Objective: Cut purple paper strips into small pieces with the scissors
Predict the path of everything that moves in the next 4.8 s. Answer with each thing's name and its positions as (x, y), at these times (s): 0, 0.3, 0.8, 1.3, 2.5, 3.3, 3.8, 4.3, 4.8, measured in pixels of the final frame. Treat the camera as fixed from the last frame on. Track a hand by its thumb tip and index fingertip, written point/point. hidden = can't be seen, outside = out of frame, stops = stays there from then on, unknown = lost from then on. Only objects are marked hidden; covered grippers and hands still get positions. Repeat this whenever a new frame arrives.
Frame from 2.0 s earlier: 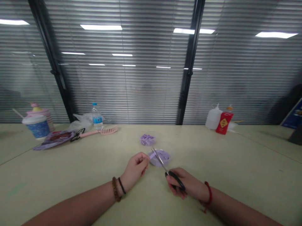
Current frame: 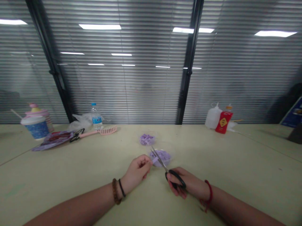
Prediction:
black-handled scissors: (167, 170) (167, 170) (169, 166) (167, 172) (167, 170) (170, 164) (167, 171) (168, 166) (168, 170)
purple paper strip: (155, 160) (155, 160) (151, 155) (154, 160) (154, 158) (150, 155) (154, 159) (156, 157) (152, 155)
left hand: (153, 162)/(150, 167) (153, 162)/(150, 167) (148, 156)/(146, 162) (153, 161)/(150, 166) (151, 160)/(149, 165) (148, 155)/(146, 162) (152, 159)/(150, 164) (153, 160)/(150, 166) (150, 157)/(148, 163)
right hand: (165, 176)/(173, 190) (164, 175)/(173, 189) (168, 164)/(172, 180) (165, 178)/(173, 190) (166, 174)/(173, 191) (168, 164)/(174, 180) (165, 176)/(172, 191) (166, 170)/(172, 184) (168, 172)/(173, 190)

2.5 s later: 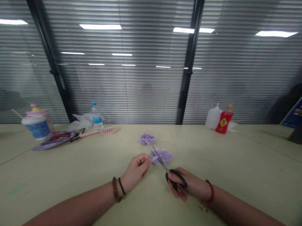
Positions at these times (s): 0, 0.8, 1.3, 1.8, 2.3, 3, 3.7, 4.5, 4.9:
black-handled scissors: (168, 169) (171, 164) (167, 171) (169, 166) (169, 170) (168, 167) (167, 172) (169, 166) (167, 170)
right hand: (167, 174)/(173, 191) (169, 164)/(174, 180) (166, 175)/(172, 191) (166, 170)/(172, 184) (168, 172)/(173, 189) (166, 171)/(172, 186) (164, 179)/(172, 190) (165, 170)/(174, 181) (165, 176)/(173, 191)

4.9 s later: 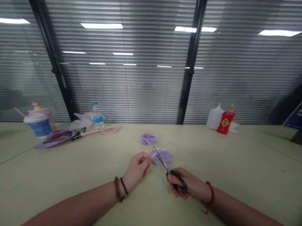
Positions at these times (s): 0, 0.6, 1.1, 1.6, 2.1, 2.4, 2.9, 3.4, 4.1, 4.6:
right hand: (166, 176)/(174, 191) (166, 173)/(173, 187) (168, 167)/(172, 185) (164, 178)/(173, 189) (165, 174)/(174, 187) (166, 173)/(174, 189) (165, 176)/(175, 188) (166, 174)/(175, 187) (164, 179)/(175, 192) (162, 177)/(173, 189)

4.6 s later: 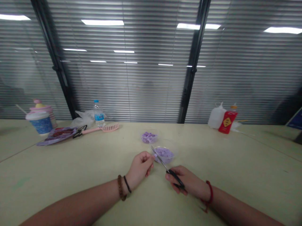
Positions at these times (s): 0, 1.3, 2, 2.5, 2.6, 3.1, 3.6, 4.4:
black-handled scissors: (168, 169) (168, 168) (168, 168) (167, 169) (167, 169) (168, 167) (166, 171) (170, 163)
right hand: (164, 176)/(174, 187) (166, 175)/(175, 188) (166, 175)/(175, 190) (165, 177)/(174, 189) (165, 177)/(174, 189) (165, 171)/(173, 183) (163, 178)/(173, 189) (167, 165)/(173, 180)

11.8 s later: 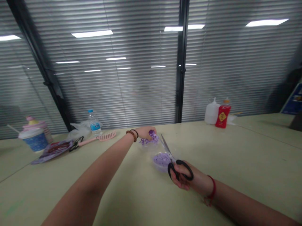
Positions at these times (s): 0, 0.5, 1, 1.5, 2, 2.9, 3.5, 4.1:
black-handled scissors: (174, 161) (174, 161) (174, 161) (175, 165) (187, 164) (176, 179) (176, 182) (195, 151)
curly purple paper strip: hidden hidden hidden (155, 128) (162, 175) (162, 197) (164, 200) (159, 187)
left hand: (151, 140)/(155, 135) (152, 133)/(155, 128) (150, 146)/(153, 145) (152, 131)/(151, 131) (160, 174)/(159, 182) (150, 135)/(150, 134) (167, 207)/(168, 196) (159, 189)/(162, 188)
right hand: (174, 165)/(173, 179) (173, 165)/(173, 178) (173, 165)/(173, 178) (179, 170)/(178, 186) (175, 189)/(172, 170) (166, 196)/(168, 187) (166, 201)/(173, 193) (198, 156)/(201, 153)

